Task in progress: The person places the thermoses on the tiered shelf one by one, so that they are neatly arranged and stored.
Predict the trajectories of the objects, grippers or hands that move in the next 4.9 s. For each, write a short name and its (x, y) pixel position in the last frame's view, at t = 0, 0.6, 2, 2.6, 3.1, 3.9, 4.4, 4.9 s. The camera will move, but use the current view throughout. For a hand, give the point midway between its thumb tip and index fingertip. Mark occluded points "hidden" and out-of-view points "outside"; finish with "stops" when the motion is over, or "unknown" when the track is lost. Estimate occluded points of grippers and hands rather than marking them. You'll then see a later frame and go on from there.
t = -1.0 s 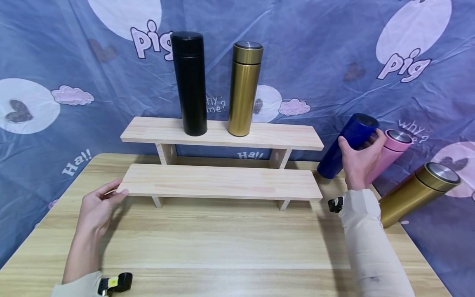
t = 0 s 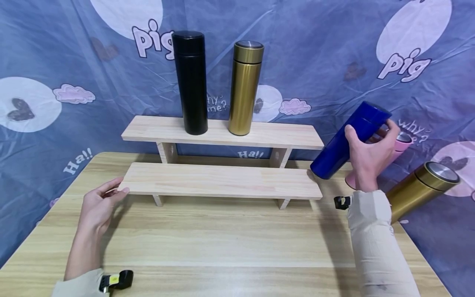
blue thermos: (349, 140) (351, 134) (336, 102) (318, 97) (310, 95) (302, 93) (297, 93) (295, 93)
right hand: (376, 120) (380, 113) (364, 83) (341, 78) (331, 74) (317, 69) (311, 67) (308, 68)

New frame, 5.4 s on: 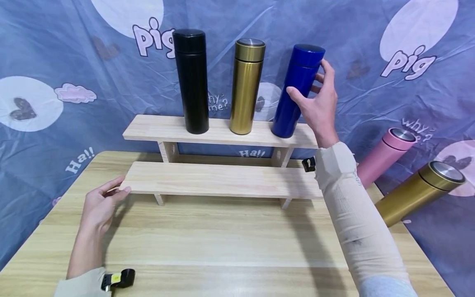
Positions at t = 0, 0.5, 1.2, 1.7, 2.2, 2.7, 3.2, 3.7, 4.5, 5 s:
right hand: (310, 70) (311, 77) (325, 100) (334, 111) (348, 121) (370, 134) (404, 143) (442, 157) (464, 173) (453, 176)

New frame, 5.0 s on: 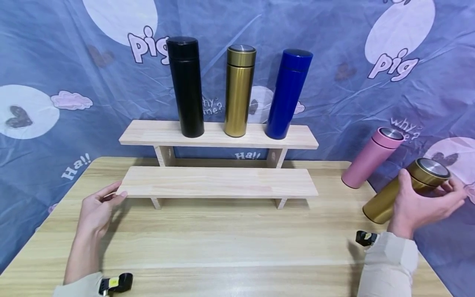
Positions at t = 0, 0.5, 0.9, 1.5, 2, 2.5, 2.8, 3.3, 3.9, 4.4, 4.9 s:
gold thermos: (402, 192) (401, 191) (400, 190) (395, 186) (386, 176) (376, 166) (369, 159) (348, 153) (325, 148) (304, 145) (286, 144)
right hand: (437, 171) (433, 175) (433, 174) (429, 170) (421, 161) (412, 152) (407, 146) (385, 138) (360, 130) (333, 126) (312, 123)

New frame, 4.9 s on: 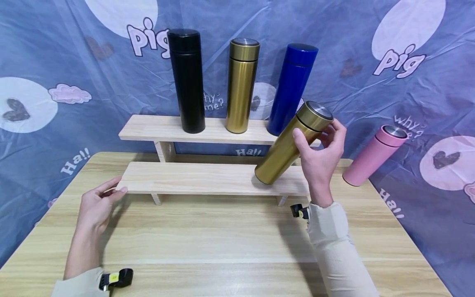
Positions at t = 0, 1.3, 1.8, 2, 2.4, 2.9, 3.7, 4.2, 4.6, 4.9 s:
gold thermos: (292, 144) (264, 142) (252, 140) (246, 139) (236, 141) (226, 140) (219, 139) (216, 140) stops
right hand: (316, 121) (283, 122) (267, 121) (259, 121) (248, 121) (235, 120) (225, 119) (222, 119) (220, 117) (217, 117)

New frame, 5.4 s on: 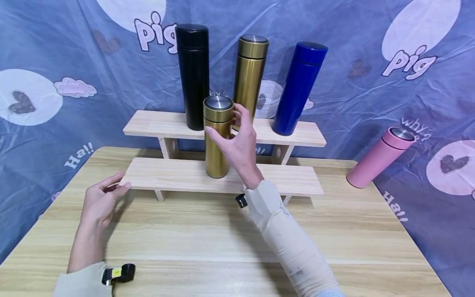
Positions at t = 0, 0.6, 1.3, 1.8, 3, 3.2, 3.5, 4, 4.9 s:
right hand: (224, 115) (228, 117) (248, 123) (277, 125) (343, 133) (352, 138) (365, 141) (384, 145) (403, 152)

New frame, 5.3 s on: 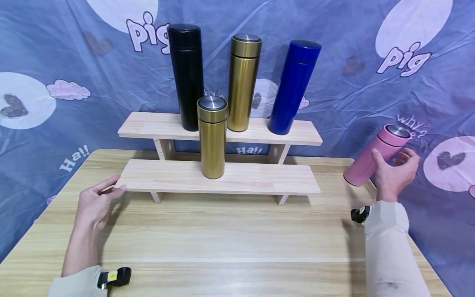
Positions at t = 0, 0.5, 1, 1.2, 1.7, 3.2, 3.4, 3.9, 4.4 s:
pink thermos: (376, 155) (374, 155) (375, 155) (375, 155) (377, 156) (375, 144) (373, 142) (358, 140) (342, 141)
right hand: (398, 148) (397, 143) (396, 142) (397, 142) (399, 143) (400, 129) (398, 127) (384, 126) (368, 126)

